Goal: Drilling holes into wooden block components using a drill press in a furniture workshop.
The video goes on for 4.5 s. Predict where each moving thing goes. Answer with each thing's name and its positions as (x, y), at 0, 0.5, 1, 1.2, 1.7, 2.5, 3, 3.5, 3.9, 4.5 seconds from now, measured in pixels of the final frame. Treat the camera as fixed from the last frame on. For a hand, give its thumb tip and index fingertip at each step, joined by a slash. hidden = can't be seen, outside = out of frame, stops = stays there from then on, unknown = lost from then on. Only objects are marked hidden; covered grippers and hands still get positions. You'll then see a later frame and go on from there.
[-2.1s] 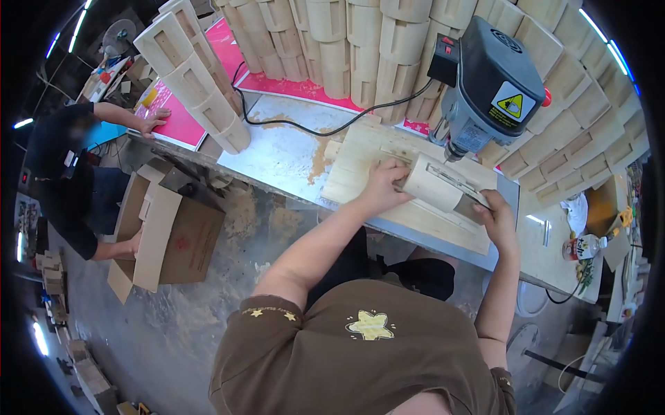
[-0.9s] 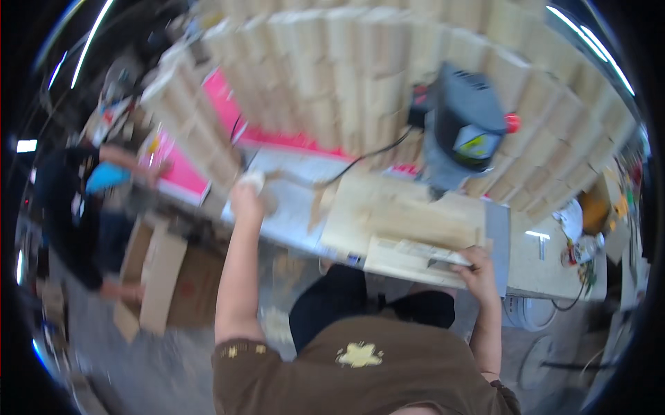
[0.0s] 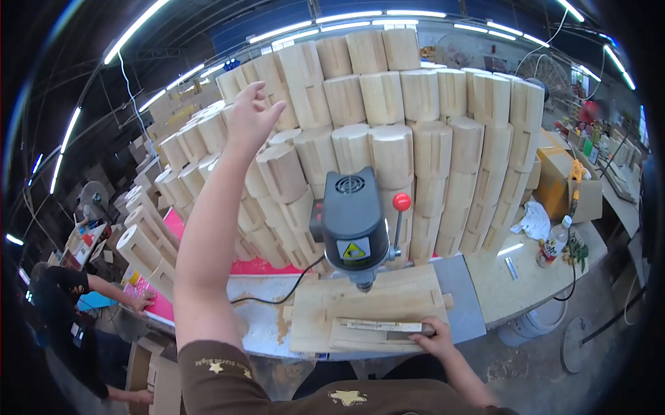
grooved wooden cylinder block: (300, 65) (302, 64) (267, 90) (271, 221) (315, 328) (329, 336) (357, 324) (368, 310) (365, 301) (363, 301)
wooden jig with guide bar: (380, 333) (380, 335) (382, 335) (384, 336) (390, 325) (389, 329) (391, 324) (399, 308) (394, 300) (391, 301)
drill press feed lever with red knob: (401, 201) (401, 201) (401, 201) (401, 201) (401, 201) hidden hidden hidden hidden (420, 197)
left hand: (283, 109)/(264, 87) (318, 67)/(276, 58) (255, 94)/(239, 80) (250, 220)/(240, 196) (315, 321)/(315, 310) (333, 330)/(337, 316) (311, 293)/(324, 291) (363, 336)/(347, 316) (351, 326)/(343, 304) (350, 325)/(342, 308)
right hand: (410, 337)/(417, 324) (412, 342)/(419, 330) (412, 340)/(418, 326) (415, 337)/(421, 322) (424, 312)/(423, 300) (422, 314)/(419, 301) (411, 319)/(413, 303) (420, 304)/(424, 288) (412, 297)/(415, 281) (401, 187)/(408, 195)

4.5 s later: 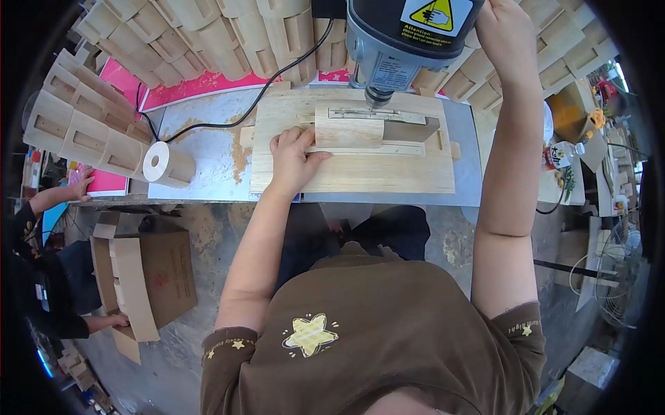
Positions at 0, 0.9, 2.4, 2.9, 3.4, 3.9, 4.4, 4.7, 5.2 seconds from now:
grooved wooden cylinder block: (349, 126) (346, 127) (365, 124) (365, 122) (284, 151) (299, 177) (356, 168) (361, 160) (349, 127)
wooden jig with guide bar: (384, 132) (381, 132) (403, 132) (401, 129) (388, 152) (379, 174) (394, 171) (397, 164) (384, 131)
drill press feed lever with red knob: (492, 10) (447, 133) hidden hidden hidden (481, 3) stops
left hand: (327, 156)/(317, 133) (324, 156)/(316, 131) (343, 155)/(332, 129) (348, 152)/(336, 127) (272, 170)/(263, 160) (277, 164)/(276, 181) (324, 152)/(328, 169) (339, 183)/(321, 154) (331, 158)/(318, 127)
right hand: outside/(469, 1) (433, 121)/(435, 119) unknown

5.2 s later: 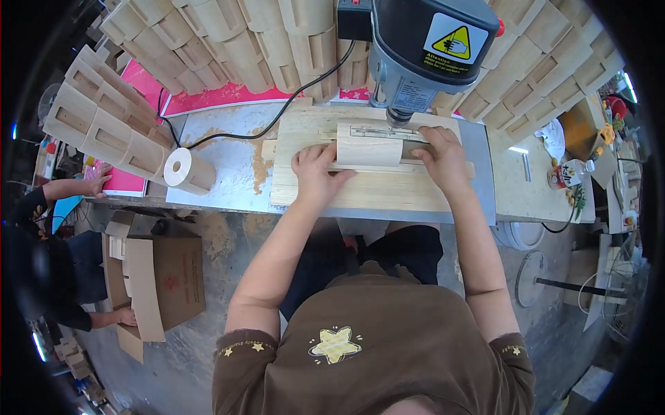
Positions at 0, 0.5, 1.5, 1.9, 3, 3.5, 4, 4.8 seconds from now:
grooved wooden cylinder block: (369, 144) (366, 146) (366, 145) (390, 146) (389, 146) (388, 146) (302, 158) (318, 181)
wooden jig with guide bar: (403, 149) (399, 151) (400, 152) (423, 154) (422, 154) (421, 153) (402, 168) (390, 182)
drill press feed lever with red knob: (500, 28) (496, 27) (459, 155) (494, 34) (500, 122) (492, 28) (492, 28) hidden
left hand: (351, 174)/(339, 144) (347, 174)/(339, 147) (348, 174)/(339, 146) (370, 173)/(360, 148) (368, 173)/(360, 148) (373, 168)/(364, 148) (294, 173)/(284, 165) (301, 169)/(299, 183)
right hand: (419, 150)/(421, 129) (485, 4)/(484, 13) (445, 146)/(446, 140) (479, 1)/(482, 18) (485, 99)/(482, 100) (455, 99)/(453, 85) (432, 166)/(434, 151) (420, 174)/(421, 158)

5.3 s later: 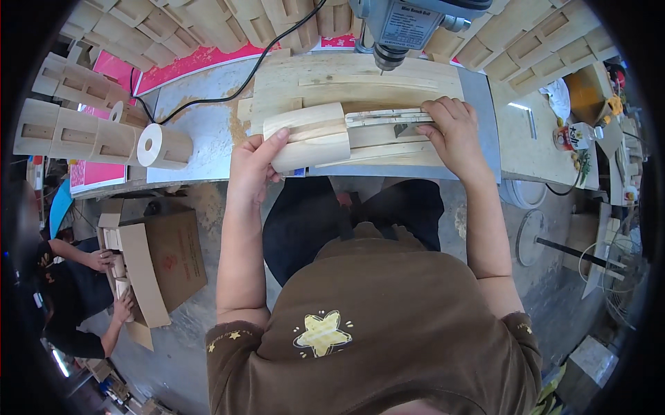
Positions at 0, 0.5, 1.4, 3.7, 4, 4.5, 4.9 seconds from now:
grooved wooden cylinder block: (306, 137) (325, 128) (370, 118) (388, 95) (381, 94) stops
wooden jig with guide bar: (387, 135) (388, 131) (410, 126) (427, 103) (419, 102) stops
drill press feed lever with red knob: hidden hidden hidden outside (525, 7) (459, 101) (530, 33)
left hand: (282, 128)/(284, 145) (302, 123)/(300, 136) (350, 157)/(335, 123) (348, 124)/(341, 98) (354, 124)/(345, 95) unknown
right hand: (422, 127)/(424, 108) (424, 124)/(426, 106) (437, 129)/(452, 103) outside outside (441, 93)/(441, 87) (504, 2)/(502, 6)

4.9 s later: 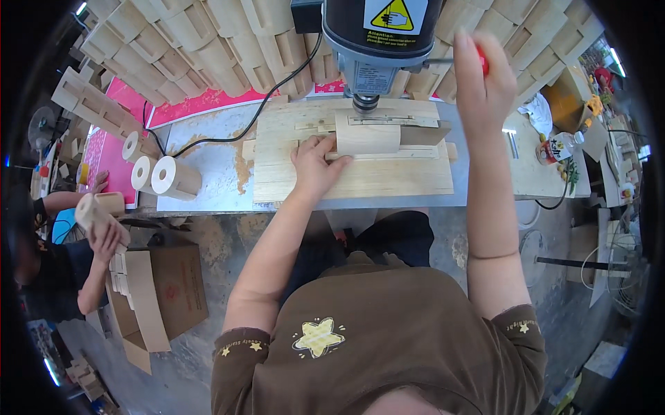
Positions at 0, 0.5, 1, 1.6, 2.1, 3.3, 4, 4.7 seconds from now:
grooved wooden cylinder block: (368, 134) (371, 130) (273, 152) (135, 162) (133, 160) (127, 163) stops
grooved wooden cylinder block: hidden hidden hidden hidden hidden outside hidden (251, 107)
wooden jig with guide bar: (401, 138) (404, 135) (385, 159) (380, 168) (377, 170) (369, 172) stops
drill press feed lever with red knob: (479, 61) (453, 0) stops
left hand: (345, 160)/(337, 135) (357, 151)/(344, 135) (260, 157)/(248, 141) (137, 162)/(120, 158) (131, 155)/(118, 153) unknown
right hand: (454, 39)/(454, 42) (424, 93)/(424, 79) (425, 153)/(424, 136) (418, 161)/(419, 141) (418, 164)/(420, 144) (409, 175)/(413, 157) (407, 173)/(410, 154) (413, 165)/(415, 145)

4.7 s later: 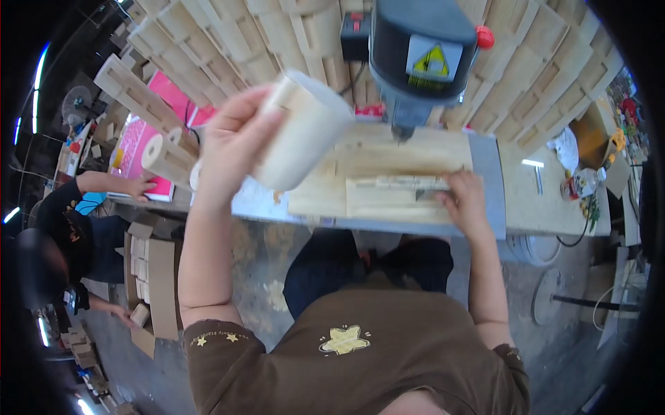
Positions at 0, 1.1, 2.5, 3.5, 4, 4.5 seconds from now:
grooved wooden cylinder block: (299, 130) (349, 194) (383, 158) stops
wooden jig with guide bar: (400, 196) (409, 199) (414, 165) stops
drill press feed lever with red knob: (484, 37) (484, 37) (484, 37) (505, 100) (496, 134) (457, 170)
left hand: (273, 110)/(274, 90) (366, 180)/(358, 169) (364, 187)/(357, 160) (360, 183)/(356, 167) (360, 188)/(356, 161) (361, 186)/(358, 161)
right hand: (440, 196)/(444, 177) (442, 193)/(445, 176) (435, 157)/(444, 135) (488, 75)/(494, 96) (482, 115)/(483, 129) (444, 160)/(446, 153)

